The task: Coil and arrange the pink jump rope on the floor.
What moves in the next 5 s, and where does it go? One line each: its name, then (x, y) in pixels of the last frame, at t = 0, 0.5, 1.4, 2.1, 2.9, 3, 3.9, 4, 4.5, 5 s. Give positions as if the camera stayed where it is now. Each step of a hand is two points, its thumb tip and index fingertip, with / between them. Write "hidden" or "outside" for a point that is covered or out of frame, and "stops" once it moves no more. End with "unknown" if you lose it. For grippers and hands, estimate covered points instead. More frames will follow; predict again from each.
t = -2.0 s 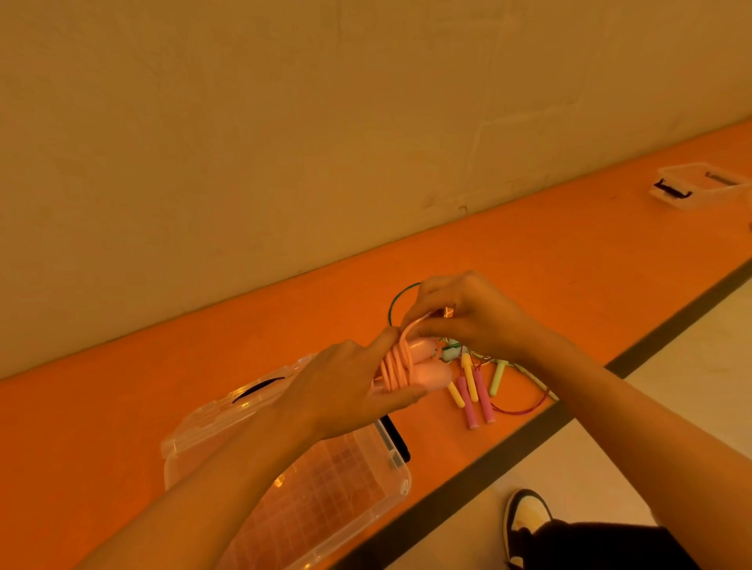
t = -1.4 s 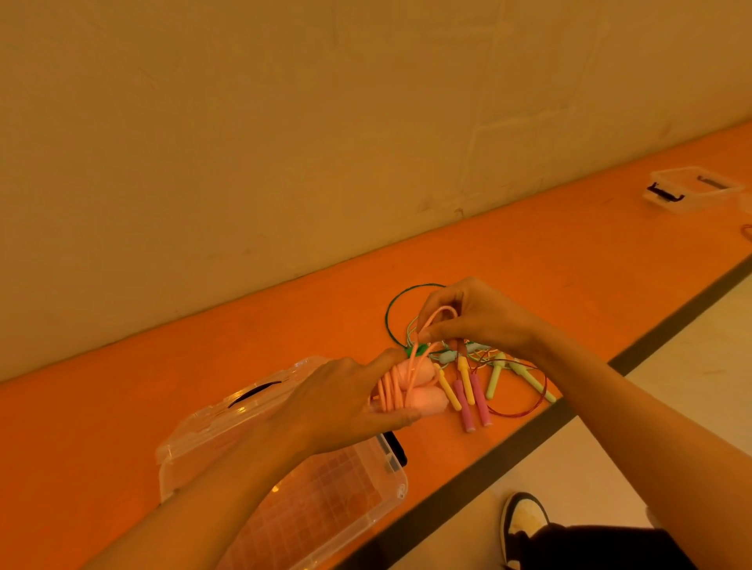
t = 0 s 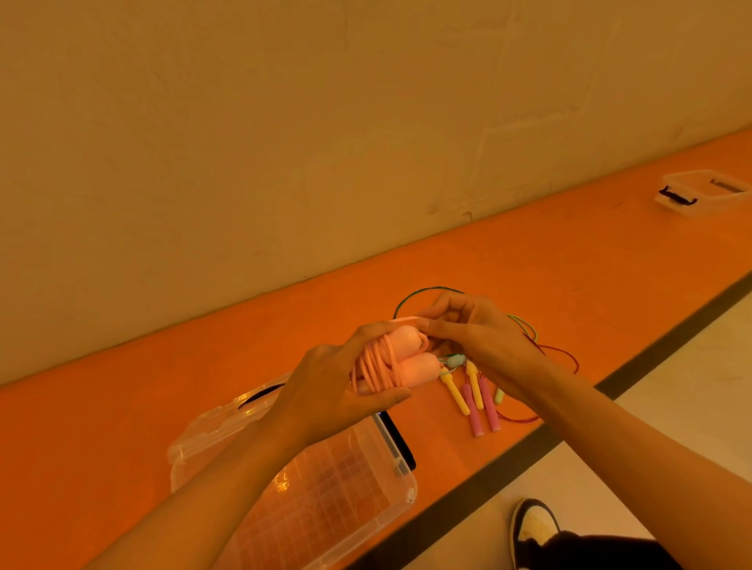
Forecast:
light pink jump rope: (388, 362) (379, 356) (391, 355) (388, 352) (391, 360) (392, 361) (388, 355) (388, 354) (408, 360) (399, 364)
left hand: (410, 395)/(396, 321) (403, 387)/(393, 319) (416, 381)/(396, 307) (413, 376)/(398, 309) (412, 390)/(398, 311) (414, 393)/(404, 317) (410, 386)/(397, 318) (410, 380)/(396, 315) (426, 391)/(414, 312) (422, 390)/(400, 313)
right hand: (421, 325)/(416, 323) (414, 340)/(409, 326) (418, 330)/(406, 314) (417, 325)/(408, 322) (425, 326)/(407, 321) (428, 325)/(412, 329) (414, 334)/(405, 313) (415, 330)/(407, 296) (446, 303)/(441, 260) (432, 324)/(422, 295)

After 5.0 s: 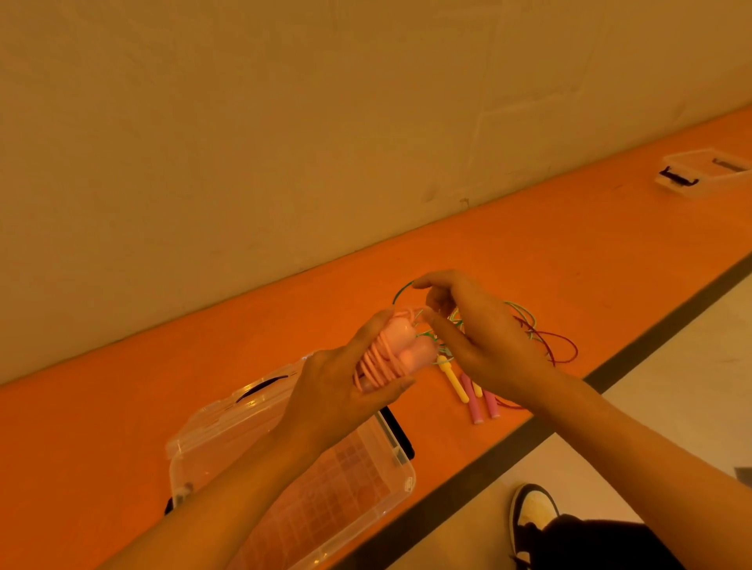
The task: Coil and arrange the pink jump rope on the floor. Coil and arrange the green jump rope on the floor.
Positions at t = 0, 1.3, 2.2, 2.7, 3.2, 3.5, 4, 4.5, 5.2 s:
light pink jump rope: (387, 356) (461, 400) (441, 463) (439, 459) (445, 448) (445, 458) stops
dark green jump rope: (401, 291) (401, 291) (401, 291) (401, 291) (401, 291) (401, 291) (401, 291) (401, 291) (422, 320)
left hand: (414, 381)/(390, 303) (469, 403)/(445, 366) (444, 450)/(426, 433) (439, 448)/(420, 435) (463, 438)/(441, 419) (479, 402)/(458, 380) (441, 352)/(423, 329) (412, 325)/(391, 311) (411, 353)/(413, 346)
right hand: (424, 313)/(413, 284) (482, 396)/(482, 359) (450, 456)/(455, 430) (448, 453)/(452, 429) (470, 430)/(474, 409) (498, 401)/(505, 378) (482, 360)/(493, 344) (424, 339)/(435, 334) (420, 349)/(433, 335)

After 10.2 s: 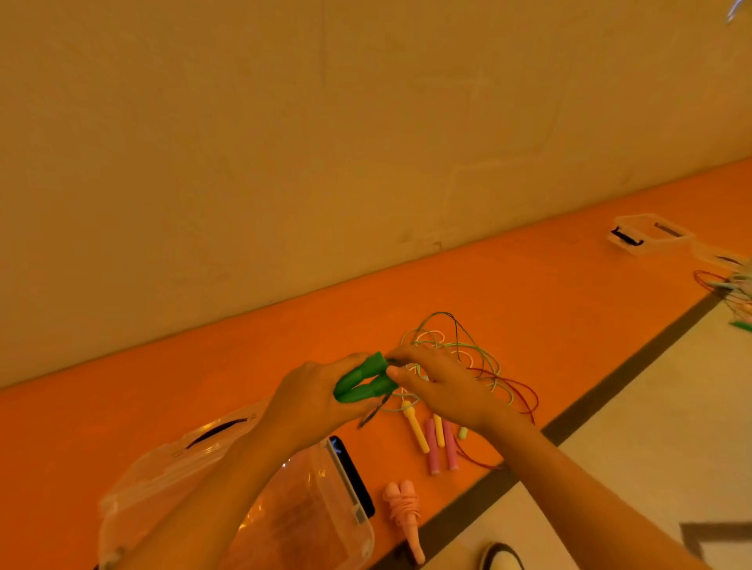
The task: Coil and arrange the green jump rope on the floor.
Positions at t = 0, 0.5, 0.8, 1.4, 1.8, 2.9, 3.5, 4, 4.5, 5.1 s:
dark green jump rope: (367, 380) (367, 388) (352, 393) (314, 372) (302, 348) (296, 348) (381, 436) (375, 435) (352, 402) (287, 336)
left hand: (383, 398)/(382, 353) (385, 409)/(375, 360) (362, 410)/(356, 373) (320, 401)/(309, 378) (307, 384)/(298, 373) (315, 361)/(294, 362) (397, 449)/(376, 434) (383, 460)/(403, 386) (360, 429)/(374, 373) (300, 344)/(289, 319)
right hand: (387, 369)/(379, 364) (381, 372)/(378, 380) (366, 372)/(368, 385) (435, 336)/(434, 355) (418, 365)/(414, 388) (398, 401)/(404, 409) (400, 360)/(401, 359) (417, 375)/(418, 380) (442, 360)/(437, 371) (383, 421)/(384, 424)

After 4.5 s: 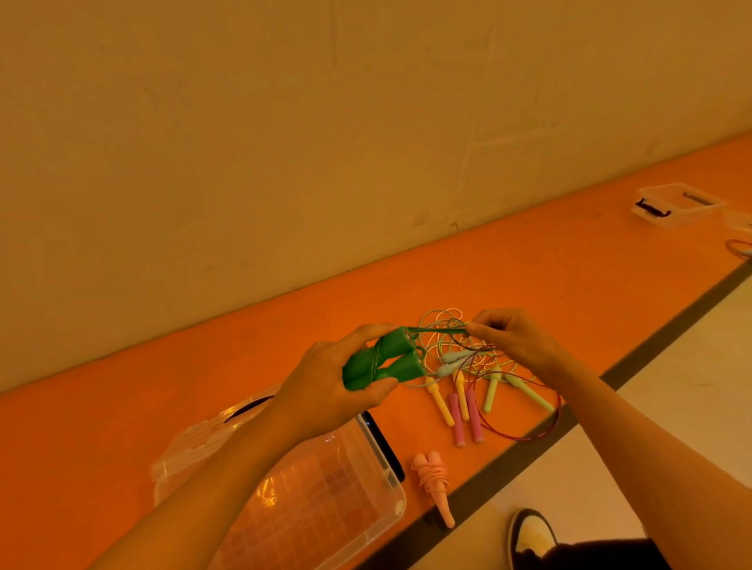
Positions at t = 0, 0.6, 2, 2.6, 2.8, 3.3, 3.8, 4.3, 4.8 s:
dark green jump rope: (383, 362) (318, 303) (429, 397) (422, 399) (400, 372) (427, 399) (365, 323) (316, 311) (316, 326)
left hand: (393, 380)/(405, 329) (331, 308)/(320, 285) (451, 405)/(433, 378) (437, 416)/(440, 355) (416, 384)/(414, 327) (446, 415)/(448, 355) (380, 330)/(366, 293) (327, 301)/(317, 295) (333, 321)/(315, 317)
right hand: (468, 323)/(463, 335) (412, 382)/(413, 386) (430, 310)/(429, 320) (425, 333)/(434, 345) (454, 321)/(455, 335) (456, 320)/(455, 323) (436, 360)/(432, 372) (384, 395)/(386, 398) (398, 354)/(390, 352)

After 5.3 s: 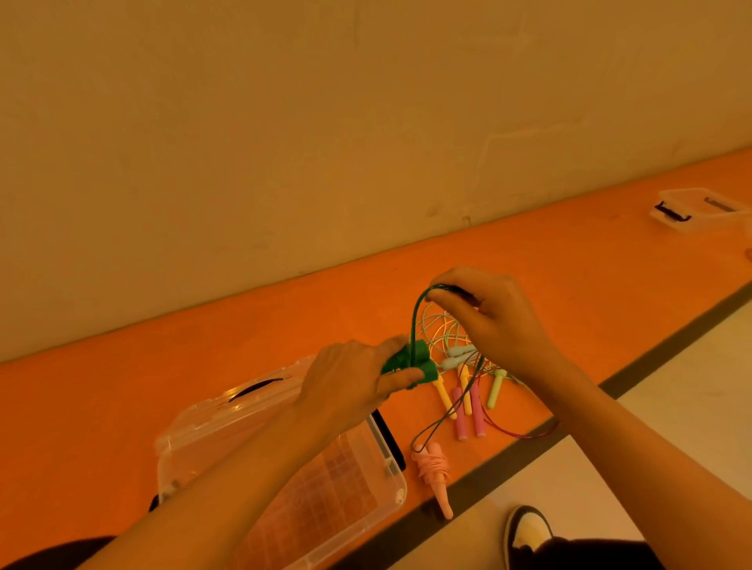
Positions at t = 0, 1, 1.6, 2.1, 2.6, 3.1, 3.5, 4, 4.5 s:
dark green jump rope: (411, 363) (430, 383) (416, 369) (396, 341) (332, 283) (319, 299) (328, 299) (342, 311) (405, 372)
left hand: (421, 372)/(409, 329) (450, 400)/(450, 334) (437, 381)/(434, 320) (417, 351)/(406, 304) (347, 275)/(333, 265) (335, 289)/(315, 287) (339, 290)/(320, 290) (354, 298)/(335, 304) (393, 344)/(388, 359)
right hand: (431, 290)/(424, 292) (463, 314)/(464, 326) (492, 296)/(483, 296) (457, 321)/(452, 321) (415, 373)/(415, 376) (396, 389)/(402, 392) (413, 364)/(417, 370) (411, 355)/(416, 361) (420, 319)/(425, 332)

